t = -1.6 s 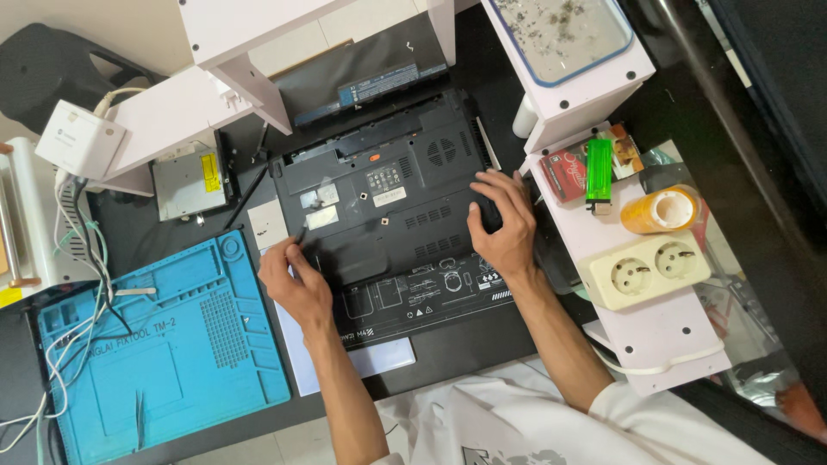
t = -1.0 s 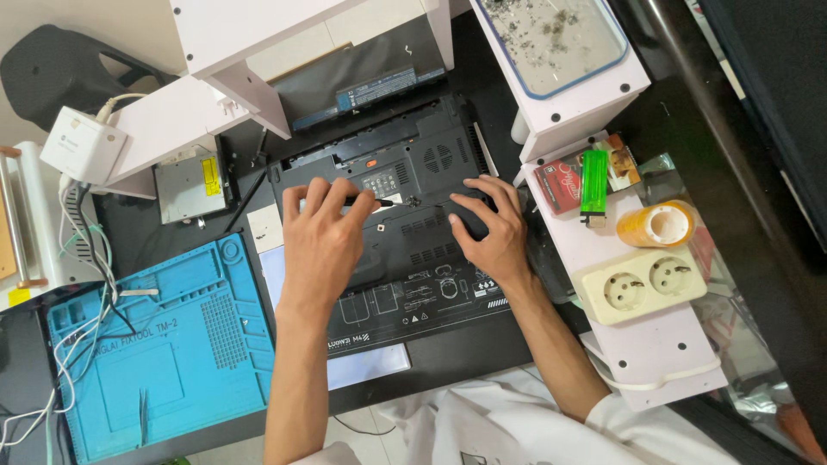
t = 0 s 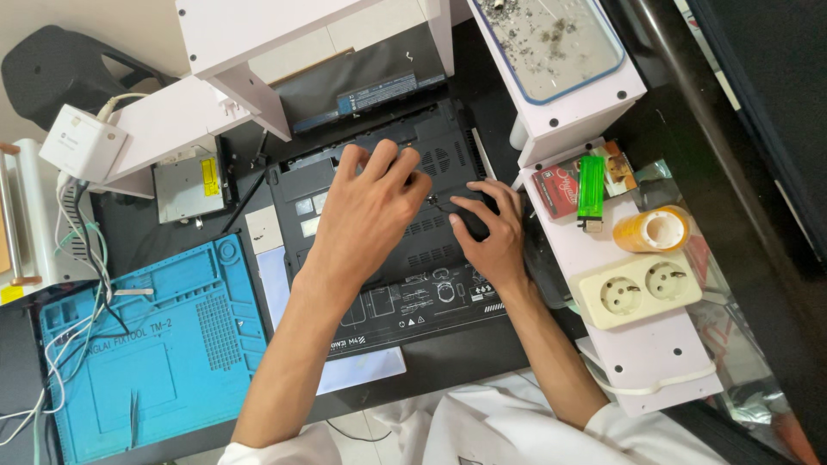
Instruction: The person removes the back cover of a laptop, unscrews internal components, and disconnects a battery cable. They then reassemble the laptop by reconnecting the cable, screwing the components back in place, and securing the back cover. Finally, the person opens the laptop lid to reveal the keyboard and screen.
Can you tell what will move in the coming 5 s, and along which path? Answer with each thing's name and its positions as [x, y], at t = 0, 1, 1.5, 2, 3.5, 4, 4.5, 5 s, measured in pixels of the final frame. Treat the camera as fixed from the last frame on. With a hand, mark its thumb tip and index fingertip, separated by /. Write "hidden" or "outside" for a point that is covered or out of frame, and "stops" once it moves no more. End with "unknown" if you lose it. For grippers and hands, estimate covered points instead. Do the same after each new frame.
left hand: [404, 196]/[405, 192] [436, 200]/[434, 190] [422, 210]/[432, 189] [436, 200]/[442, 189] [439, 193]/[443, 179] [441, 203]/[449, 179] [429, 206]/[439, 179] [428, 196]/[432, 182]

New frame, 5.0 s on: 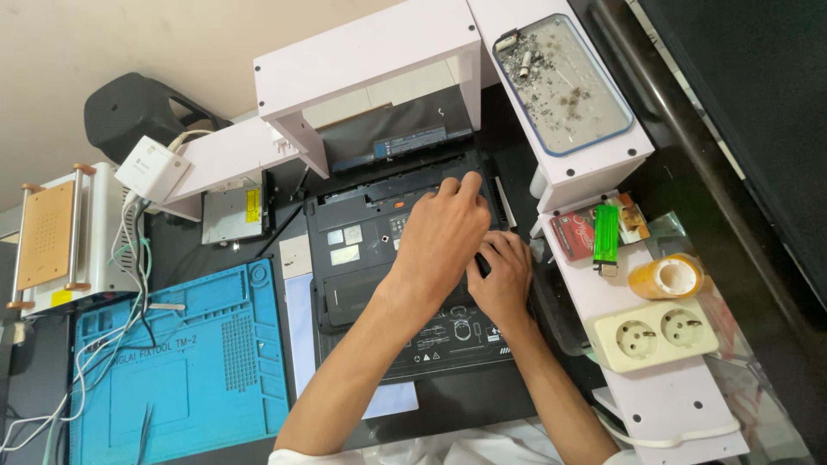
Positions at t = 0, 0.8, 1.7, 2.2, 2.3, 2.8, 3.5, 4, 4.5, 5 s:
black precision screwdriver: hidden hidden [408, 237] [407, 236] [404, 240] [398, 286] [354, 316] [294, 342] [299, 342] [303, 341]
left hand: [454, 232]/[459, 219] [436, 230]/[443, 214] [412, 236]/[398, 236] [410, 232]/[393, 235] [404, 236]/[388, 238] [387, 288]/[382, 290] [343, 330]/[344, 330] [295, 355]/[294, 360] [345, 319]/[325, 310] [394, 296]/[381, 274]
right hand: [468, 253]/[475, 245] [476, 253]/[470, 243] [472, 252]/[470, 244] [469, 254]/[470, 240] [466, 253]/[469, 243] [462, 262]/[463, 259] [444, 282]/[441, 264] [491, 270]/[510, 232] [425, 300]/[425, 250] [406, 314]/[403, 237]

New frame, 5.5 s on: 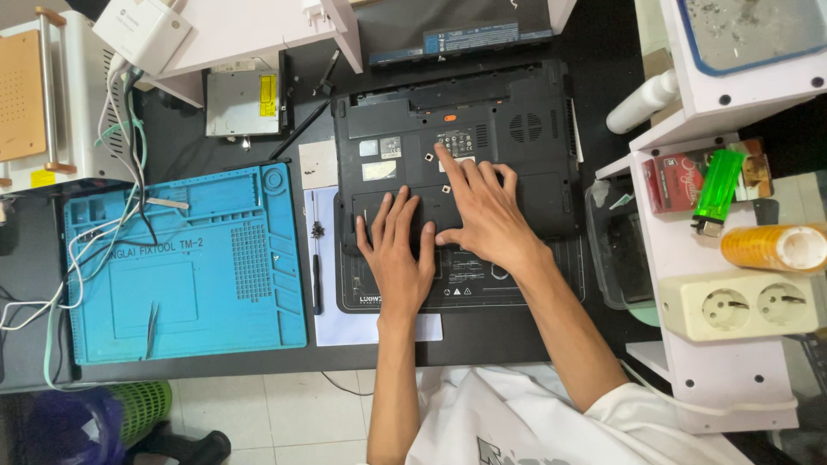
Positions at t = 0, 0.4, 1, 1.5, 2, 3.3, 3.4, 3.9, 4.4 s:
black laptop back cover panel: [445, 212] [445, 212] [443, 212] [441, 214] [440, 216] [450, 224] [455, 238] [452, 48] outside
left hand: [430, 226]/[415, 200] [431, 227]/[415, 201] [429, 228]/[416, 201] [427, 226]/[413, 199] [426, 225]/[413, 197] [440, 226]/[430, 207] [429, 232]/[430, 224] [399, 84]/[424, 53] [426, 28]/[444, 3]
right hand: [438, 248]/[443, 147] [439, 246]/[444, 142] [438, 244]/[440, 135] [437, 244]/[441, 133] [450, 249]/[431, 146] [469, 236]/[444, 184] [485, 238]/[470, 212] [554, 145]/[553, 129] [535, 213]/[539, 194]

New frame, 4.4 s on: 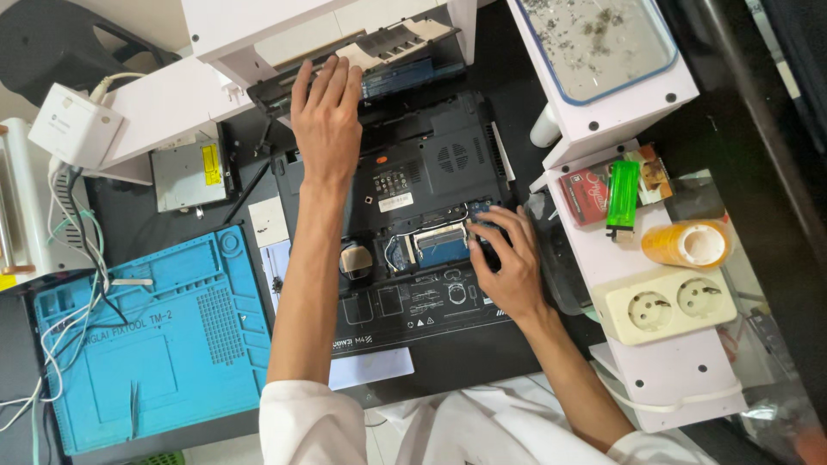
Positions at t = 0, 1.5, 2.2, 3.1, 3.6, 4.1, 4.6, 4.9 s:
black laptop back cover panel: [355, 65] [374, 71] [363, 87] stops
left hand: [343, 92]/[353, 69] [341, 118]/[351, 104] [327, 121]/[318, 99] [392, 262]/[384, 251] [391, 254]/[385, 248] [388, 247]/[383, 245] [389, 235]/[389, 233] [389, 237]/[386, 235]
right hand: [474, 243]/[472, 226] [472, 244]/[471, 228] [472, 245]/[471, 229] [466, 254]/[470, 232] [431, 252]/[427, 235] [419, 246]/[415, 240] stops

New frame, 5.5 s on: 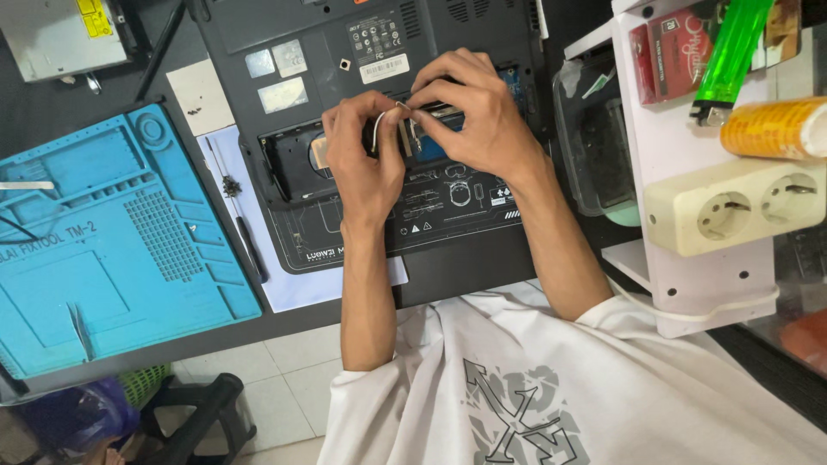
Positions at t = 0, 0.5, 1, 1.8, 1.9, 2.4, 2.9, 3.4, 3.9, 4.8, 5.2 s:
thin white laptop cable: [395, 110] [404, 117] [409, 113] [423, 101] [419, 102] [423, 116] [438, 79] [431, 91] [436, 89] [421, 158] [421, 158]
left hand: [396, 108]/[390, 103] [407, 112]/[403, 105] [410, 98]/[405, 97] [421, 95]/[425, 87] [423, 98]/[423, 91] [440, 107]/[440, 92] [452, 75]/[449, 66] [442, 83]/[444, 65] [440, 83]/[441, 75] [374, 180]/[354, 155] [387, 181]/[369, 156]
right hand: [417, 118]/[417, 108] [455, 90]/[428, 85] [440, 109]/[429, 91] [454, 104]/[448, 76] [461, 106]/[456, 79] [507, 75]/[475, 68] [508, 84]/[481, 70] [518, 82]/[483, 68] [474, 87]/[470, 73] [467, 137]/[478, 106] [475, 132]/[486, 102]

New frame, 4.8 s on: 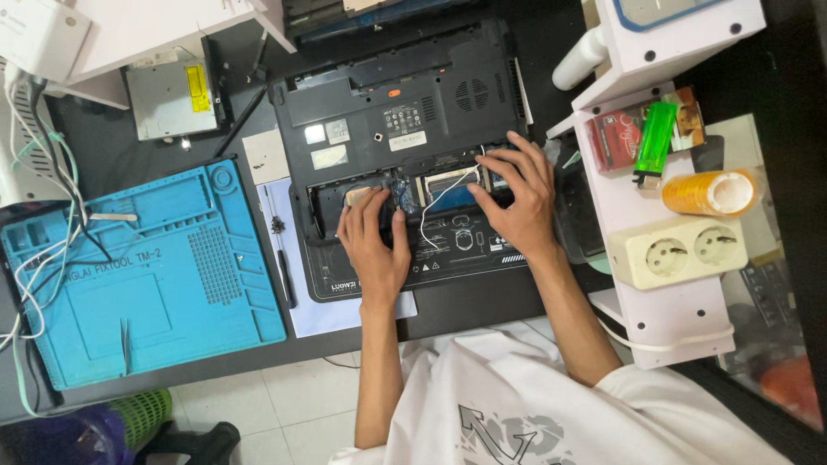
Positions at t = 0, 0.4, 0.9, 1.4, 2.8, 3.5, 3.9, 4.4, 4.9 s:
left hand: [398, 212]/[384, 191] [408, 214]/[395, 193] [405, 216]/[396, 198] [405, 222]/[395, 204] [390, 206]/[383, 188] [396, 213]/[394, 197] [419, 205]/[403, 191] [412, 193]/[404, 190] [409, 188]/[402, 185]
right hand: [472, 182]/[480, 158] [477, 180]/[485, 157] [476, 187]/[483, 168] [474, 192]/[479, 173] [482, 183]/[487, 166] [445, 218]/[449, 206] stops

